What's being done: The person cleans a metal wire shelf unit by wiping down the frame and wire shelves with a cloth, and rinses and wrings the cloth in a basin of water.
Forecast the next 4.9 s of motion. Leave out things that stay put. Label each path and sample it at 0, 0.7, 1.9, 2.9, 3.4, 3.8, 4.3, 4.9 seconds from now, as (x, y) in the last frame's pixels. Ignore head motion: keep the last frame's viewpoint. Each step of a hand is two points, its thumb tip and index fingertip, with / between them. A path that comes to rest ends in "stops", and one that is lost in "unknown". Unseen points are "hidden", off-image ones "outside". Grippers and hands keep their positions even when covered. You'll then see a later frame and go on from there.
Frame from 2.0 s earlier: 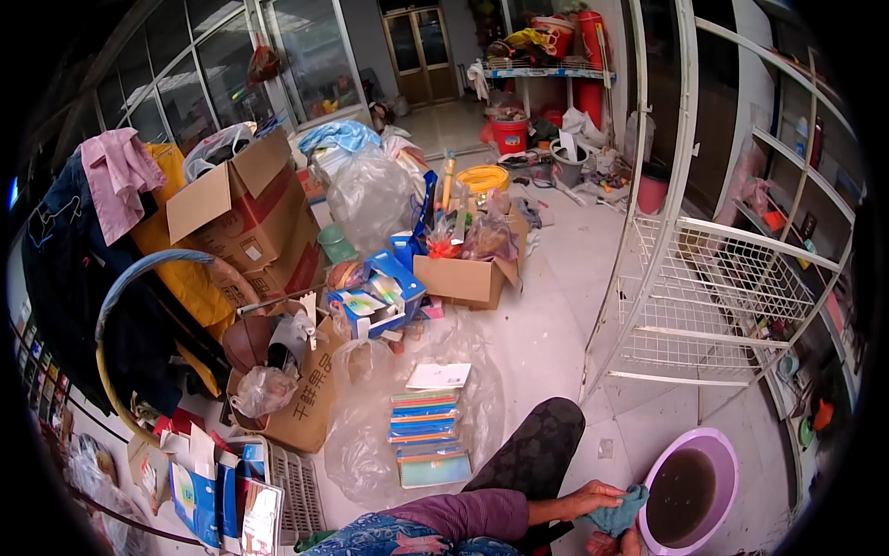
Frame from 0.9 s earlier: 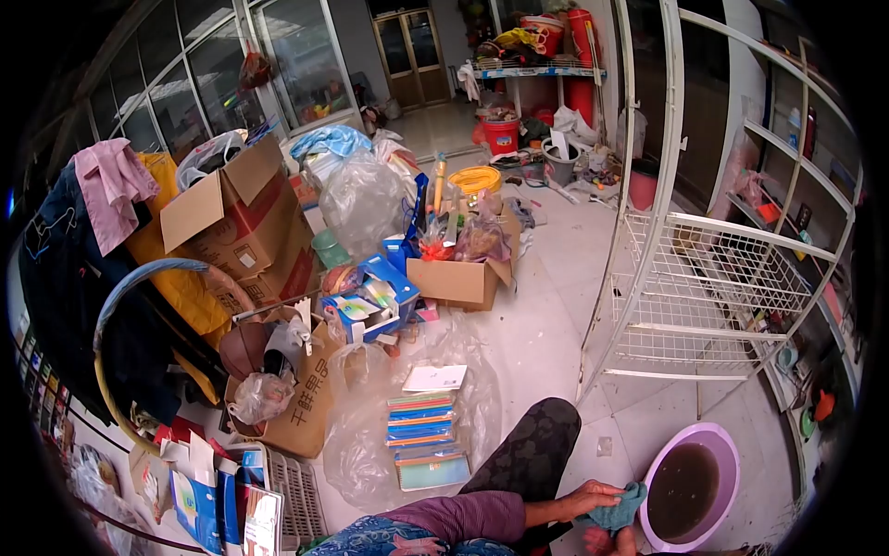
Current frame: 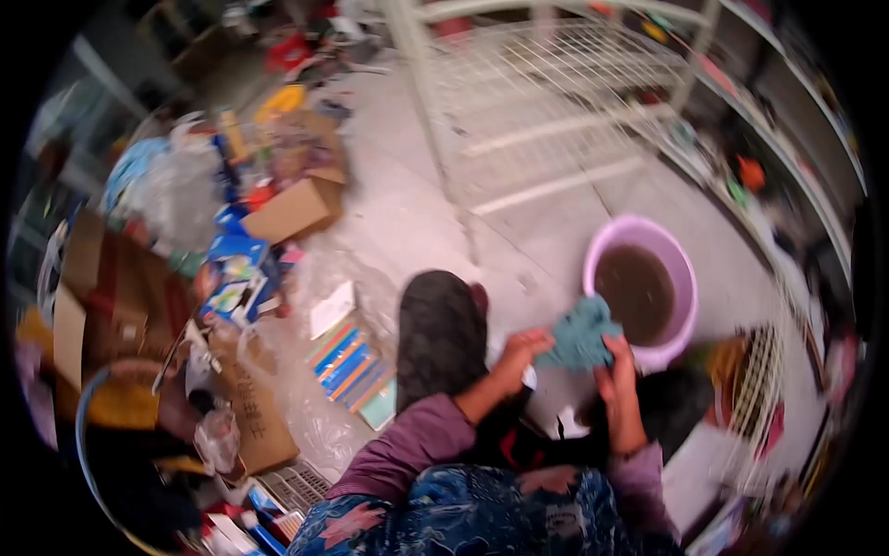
teal cloth: (581, 335) (585, 339) (620, 349) (582, 343) (575, 320) (407, 106) (392, 20) (444, 42)
left hand: (552, 342)/(558, 335) (541, 341)/(548, 325) (566, 356)/(561, 337) (549, 327)/(565, 324) (553, 306)/(567, 292) (405, 136)/(386, 96) (423, 26)/(412, 17) (434, 13)/(422, 18)
right hand: (607, 337)/(603, 321) (625, 338)/(622, 331) (640, 336)/(634, 326) (623, 329)/(615, 329) (596, 345)/(596, 310) (658, 311)/(653, 296) (652, 259)/(652, 240) outside/(501, 10)

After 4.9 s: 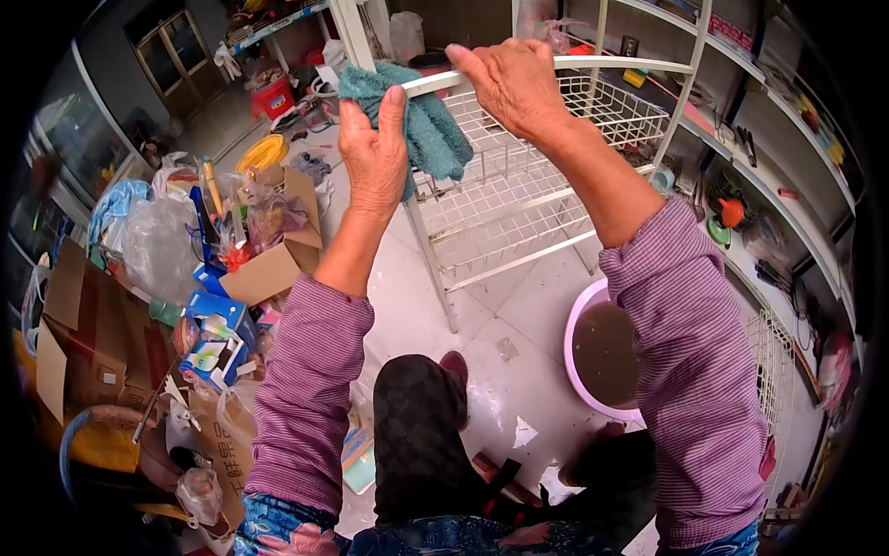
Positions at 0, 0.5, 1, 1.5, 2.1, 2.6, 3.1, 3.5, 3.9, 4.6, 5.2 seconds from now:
teal cloth: (411, 122) (485, 138) (469, 157) (357, 124) (465, 239) (463, 231) (503, 251) (586, 289) (757, 242) outside hidden
white metal wire shelf unit: (528, 146) (546, 132) (532, 129) (525, 128) (527, 133) (524, 118) (561, 122) (590, 113) (590, 113) (571, 122) (572, 100)
left hand: (401, 91)/(388, 94) (497, 145)/(477, 131) (478, 191)/(474, 174) (359, 138)/(355, 130) (463, 257)/(475, 245) (478, 250)/(474, 235) (509, 268)/(507, 251) (581, 264)/(601, 236) (584, 197)/(569, 159) (600, 141)/(592, 144) (597, 139)/(589, 150)
right hand: (453, 65)/(475, 77) (541, 52)/(549, 51) (546, 51)/(563, 59) (540, 47)/(565, 79) (540, 48)/(570, 75) (548, 56)/(562, 74) (629, 78)/(620, 68) (565, 345)/(562, 232) (759, 255)/(780, 158) outside unknown

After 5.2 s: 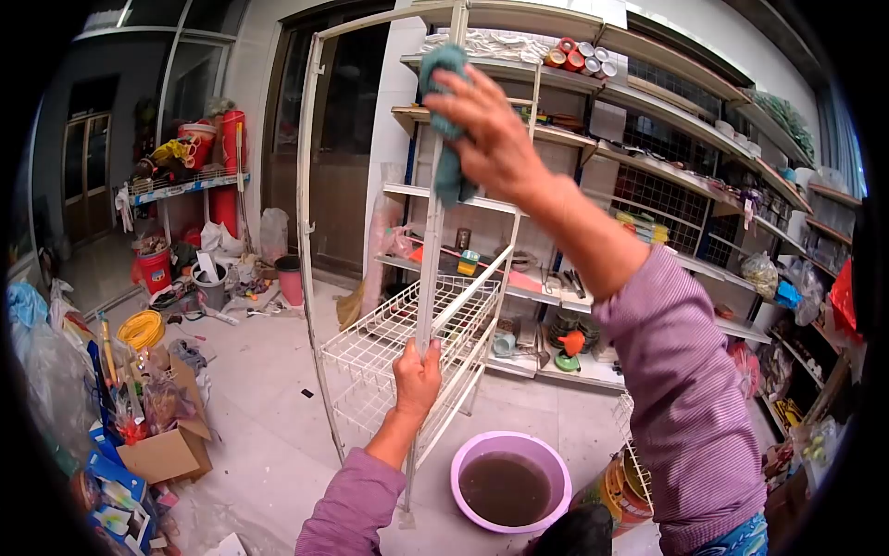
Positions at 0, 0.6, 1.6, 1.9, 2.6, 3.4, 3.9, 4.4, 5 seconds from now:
teal cloth: (447, 118) (459, 203) (511, 205) (493, 301) (436, 453) (410, 458) (416, 476) (410, 508) (404, 493)
white metal wire shelf unit: (417, 322) (418, 334) (434, 329) (417, 341) (417, 341) (446, 380) (436, 390) (408, 400) (420, 380)
left hand: (436, 345)/(432, 352) (437, 346)/(430, 352) (435, 350)/(429, 354) (400, 370)/(401, 356) (338, 417)/(351, 414) (412, 424)/(412, 424) (418, 423)/(412, 422) (407, 425)/(399, 420) (405, 434)/(403, 431)
right hand: (455, 120)/(432, 91) (465, 142)/(441, 127) (511, 190)/(511, 160) (497, 292)/(495, 253) (441, 467)/(435, 440) (406, 487)/(408, 460) (405, 489)/(424, 469) (418, 500)/(419, 499) (415, 483)/(409, 478)

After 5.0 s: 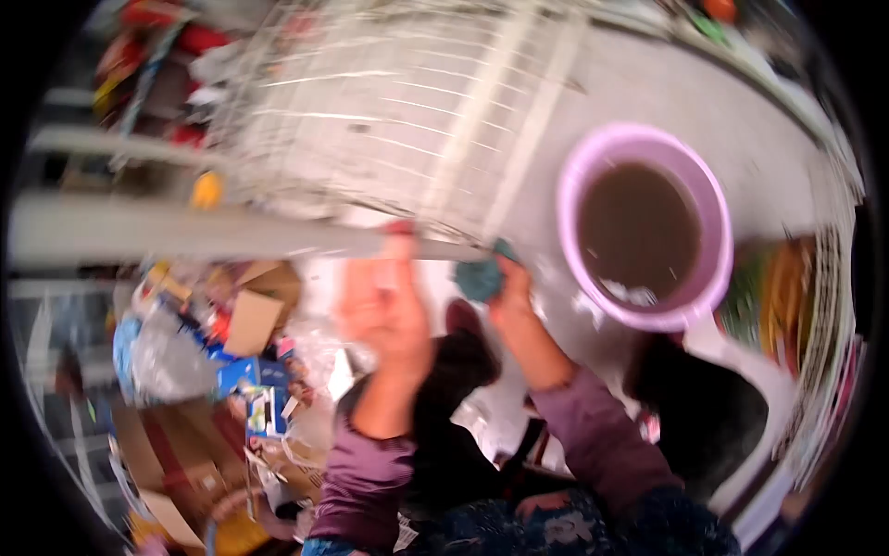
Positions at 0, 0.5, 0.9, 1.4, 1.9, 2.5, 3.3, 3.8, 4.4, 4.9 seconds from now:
teal cloth: (481, 275) (506, 256) (472, 303) (424, 356) (252, 297) (292, 182) (100, 166) (139, 163) (171, 205) (274, 186)
white metal wire shelf unit: (347, 118) (213, 83) (240, 70) (253, 81) (253, 81) (276, 44) (294, 2) (296, 36) (277, 61) (280, 100)
left hand: (390, 250)/(389, 238) (411, 250)/(398, 248) (419, 248)/(405, 235) (478, 406)/(406, 314) (254, 300)/(247, 278) (298, 218)/(293, 194) (109, 190)/(104, 169) (146, 202)/(151, 173) (209, 229)/(182, 215) (292, 212)/(292, 198)
right hand: (496, 254)/(488, 242) (495, 246)/(474, 237) (483, 293)/(471, 246) (462, 387)/(422, 324) (411, 268)/(416, 156) (383, 227)/(401, 146) (380, 223)/(401, 142) (379, 230)/(401, 146) (374, 236)/(406, 144) (367, 238)/(388, 153)

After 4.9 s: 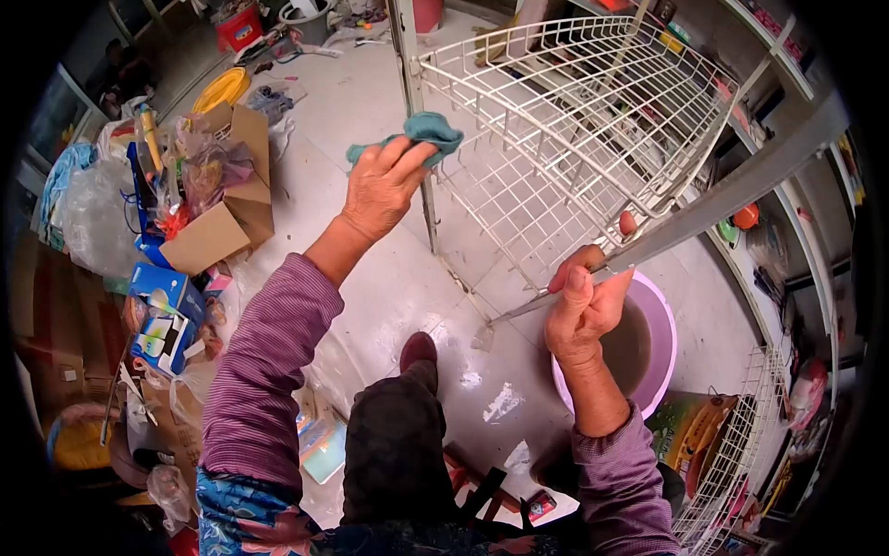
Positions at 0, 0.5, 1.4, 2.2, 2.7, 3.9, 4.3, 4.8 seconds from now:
teal cloth: (417, 140) (404, 176) (413, 185) (437, 257) (476, 251) (701, 296) (631, 216) (601, 211)
white metal wire shelf unit: (576, 118) (564, 130) (537, 138) (551, 152) (548, 123) (607, 117) (619, 130) (609, 123)
left hand: (411, 175)/(426, 165) (404, 217)/(415, 200) (415, 205)/(413, 182) (415, 245)/(427, 240) (463, 237)/(473, 239) (576, 299)/(562, 248) (578, 289)/(573, 266) (526, 282)/(521, 261)
right hand: (571, 265)/(617, 223) (582, 267)/(608, 225) (594, 283)/(633, 230) (580, 282)/(636, 225) (592, 275)/(568, 283) (692, 311)/(724, 273) (619, 229)/(627, 201) (586, 226)/(597, 205)

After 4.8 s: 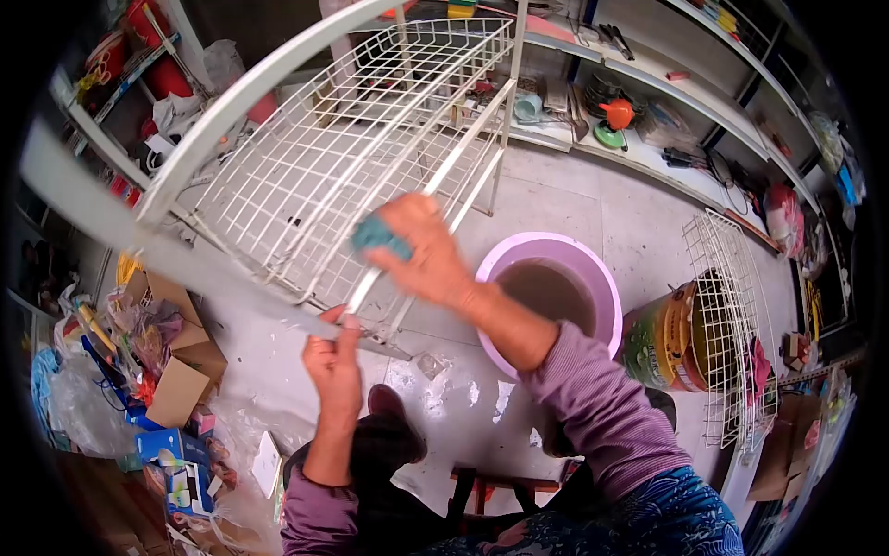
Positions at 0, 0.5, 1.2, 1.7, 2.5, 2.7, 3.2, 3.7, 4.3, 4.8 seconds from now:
teal cloth: (379, 236) (411, 186) (361, 230) (478, 123) (476, 185) (434, 213) (313, 352) (451, 190) (517, 187) (375, 298)
white metal wire shelf unit: (354, 160) (346, 177) (342, 175) (324, 186) (306, 204) (303, 207) (307, 202) (312, 196) (326, 186) (286, 205)
left hand: (358, 322)/(352, 307) (247, 327)/(269, 350) (241, 327)/(265, 351) (239, 329)/(260, 348) (237, 329)/(257, 349) (239, 328)/(257, 347) (239, 328)/(260, 347) (238, 330)/(257, 353) (239, 328)/(259, 348) (251, 323)/(264, 338)
right hand: (372, 257)/(374, 234) (423, 195)/(414, 169) (362, 241)/(358, 221) (475, 124)/(482, 107) (474, 182)/(481, 161) (421, 230)/(417, 213) (312, 380)/(296, 359) (449, 200)/(443, 184) (521, 176)/(523, 166) (373, 307)/(377, 283)

